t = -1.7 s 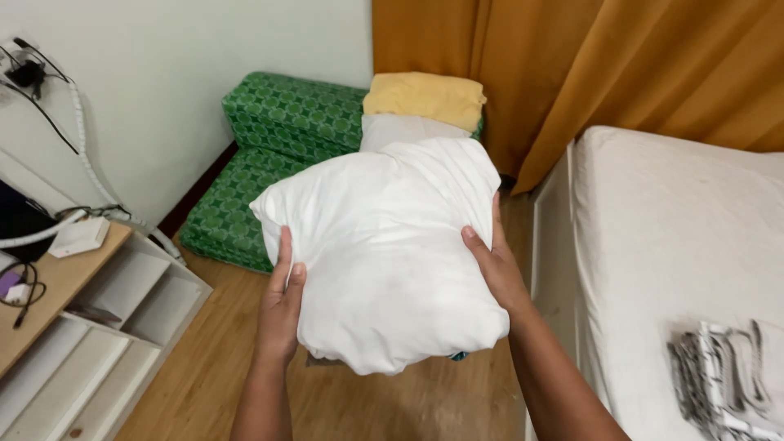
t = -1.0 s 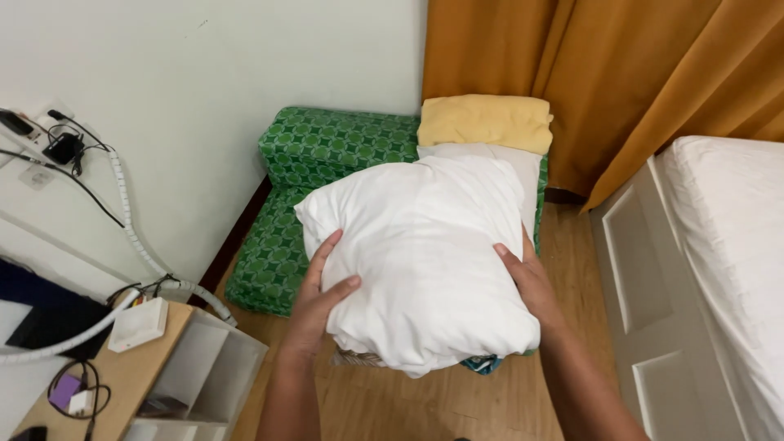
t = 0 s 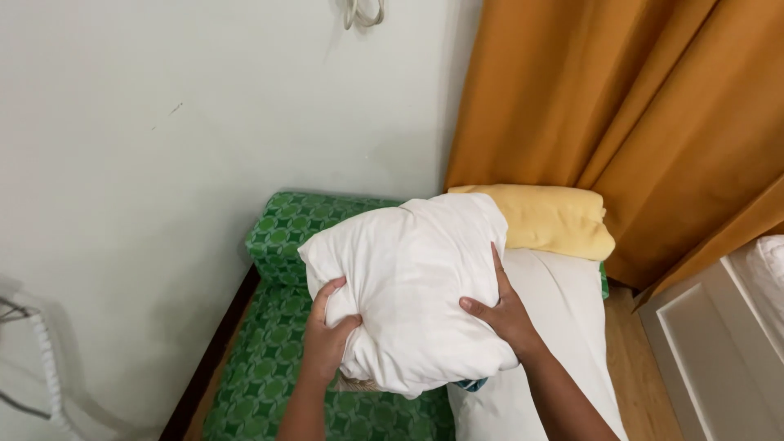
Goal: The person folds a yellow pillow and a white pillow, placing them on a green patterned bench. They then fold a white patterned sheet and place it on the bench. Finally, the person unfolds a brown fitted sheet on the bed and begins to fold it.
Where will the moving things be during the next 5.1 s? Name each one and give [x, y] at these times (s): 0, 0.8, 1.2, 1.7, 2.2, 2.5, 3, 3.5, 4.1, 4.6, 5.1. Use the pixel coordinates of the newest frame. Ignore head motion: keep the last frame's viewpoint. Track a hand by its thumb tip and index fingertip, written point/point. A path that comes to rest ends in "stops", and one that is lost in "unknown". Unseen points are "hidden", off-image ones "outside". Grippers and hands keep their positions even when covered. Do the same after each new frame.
folded white linen bundle: [410, 292] [388, 247] [398, 246] [406, 248] [411, 252] [409, 240] stops
left hand: [359, 320]/[346, 280] [353, 261]/[352, 239] [365, 258]/[365, 237] [385, 262]/[384, 243] [385, 264]/[389, 246] [385, 265]/[385, 248] [402, 261]/[397, 241] [404, 295]/[401, 264] [410, 331]/[418, 287] [471, 403]/[492, 347] outside
right hand: [460, 301]/[492, 246] [417, 251]/[444, 227] [430, 259]/[450, 236] [420, 263]/[436, 235] [408, 267]/[423, 244] [410, 268]/[422, 246] [417, 278]/[427, 253] [427, 308]/[443, 278] [435, 351]/[466, 322] [494, 427]/[547, 404] outside

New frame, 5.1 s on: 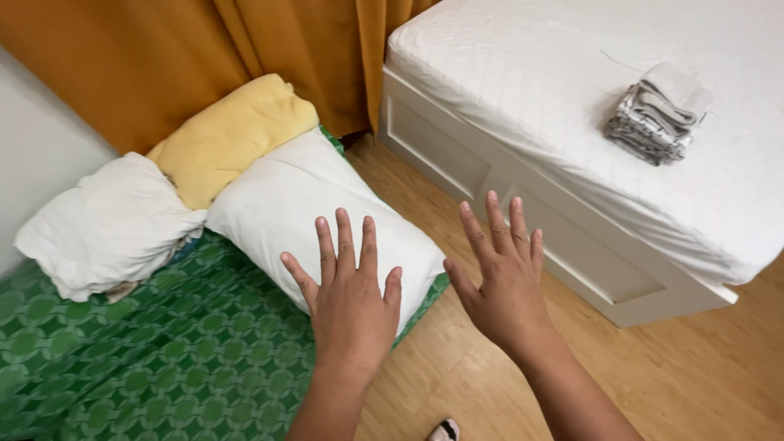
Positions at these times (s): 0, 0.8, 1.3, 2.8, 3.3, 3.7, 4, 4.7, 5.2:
left hand: [396, 272]/[363, 220] [571, 173]/[543, 119] [686, 129]/[661, 79] outside outside outside outside [739, 62]/[719, 42] [669, 79]/[647, 66]
right hand: [445, 263]/[463, 205] [614, 180]/[634, 126] [739, 145]/[763, 93] outside outside outside outside [774, 24]/outside [694, 69]/[684, 29]

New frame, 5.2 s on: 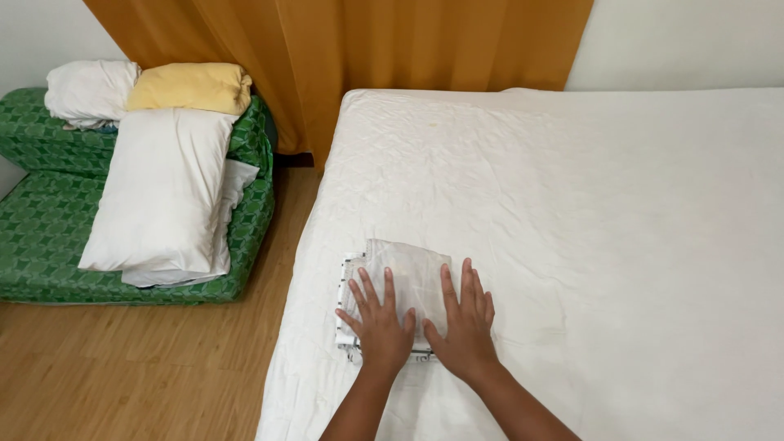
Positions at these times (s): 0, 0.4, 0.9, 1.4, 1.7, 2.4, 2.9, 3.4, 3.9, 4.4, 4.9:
folded white patterned sheet stack: [398, 296] [398, 296] [398, 296] [405, 314] [405, 339] [324, 387] [283, 432] outside outside outside outside
left hand: [413, 313]/[387, 272] [406, 288]/[386, 258] [396, 299]/[363, 279] [385, 310]/[363, 312] [379, 336]/[381, 337] [274, 381]/[224, 345] [222, 422]/[230, 379] outside/[93, 394] outside outside outside
right hand: [423, 324]/[446, 267] [420, 302]/[449, 267] [406, 316]/[445, 274] [423, 321]/[464, 290] [433, 347]/[453, 325] [392, 380]/[446, 332] [370, 412]/[379, 353] [298, 411]/[308, 348] [96, 426]/[118, 359] [13, 351]/[29, 294] outside

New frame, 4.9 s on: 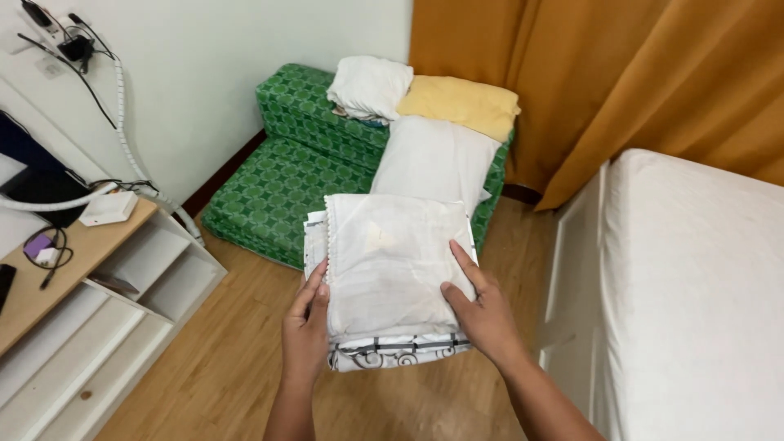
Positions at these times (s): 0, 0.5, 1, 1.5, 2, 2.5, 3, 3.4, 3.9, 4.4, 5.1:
folded white patterned sheet stack: [394, 278] [307, 196] [309, 138] [319, 100] [324, 91] [341, 101] [374, 80] [384, 103] [385, 94] stops
left hand: [325, 286]/[326, 263] [254, 194]/[261, 182] [264, 133]/[270, 124] [283, 101]/[288, 89] [293, 92]/[303, 80] [314, 103]/[322, 91] [351, 83]/[353, 67] [368, 107]/[373, 97] [370, 100]/[374, 91] [371, 111]/[376, 92] [355, 99]/[360, 80]
right hand: [444, 287]/[453, 243] [344, 211]/[358, 180] [339, 148]/[352, 123] [341, 104]/[355, 86] [338, 99]/[356, 86] [357, 110]/[373, 97] [389, 93]/[402, 82] [376, 126]/[382, 106] [377, 123]/[384, 100] [378, 121]/[388, 98] [365, 107]/[375, 83]

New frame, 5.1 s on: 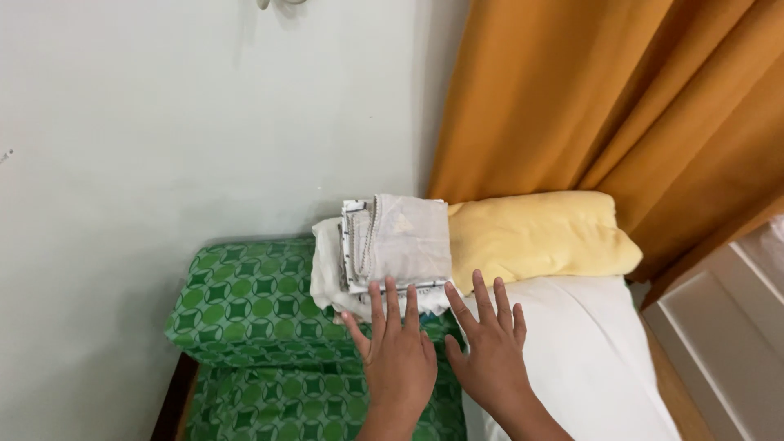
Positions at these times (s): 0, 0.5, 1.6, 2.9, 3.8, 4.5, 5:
left hand: [422, 337]/[409, 286] [493, 424]/[466, 351] outside unknown
right hand: [449, 342]/[447, 282] [507, 430]/[503, 347] outside unknown

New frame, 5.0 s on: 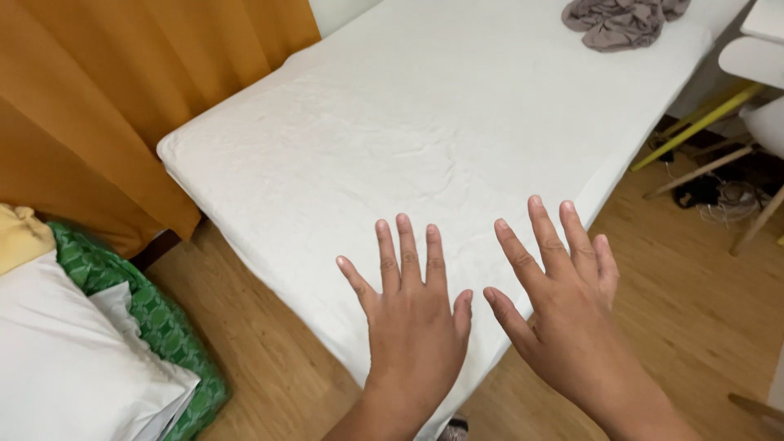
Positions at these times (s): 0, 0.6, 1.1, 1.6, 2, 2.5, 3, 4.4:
left hand: [469, 294]/[428, 230] [611, 163]/[576, 117] [623, 105]/[594, 64] [604, 23]/outside outside outside outside outside
right hand: [488, 296]/[497, 229] [622, 161]/[619, 112] [636, 98]/[631, 53] [623, 28]/outside outside outside outside outside

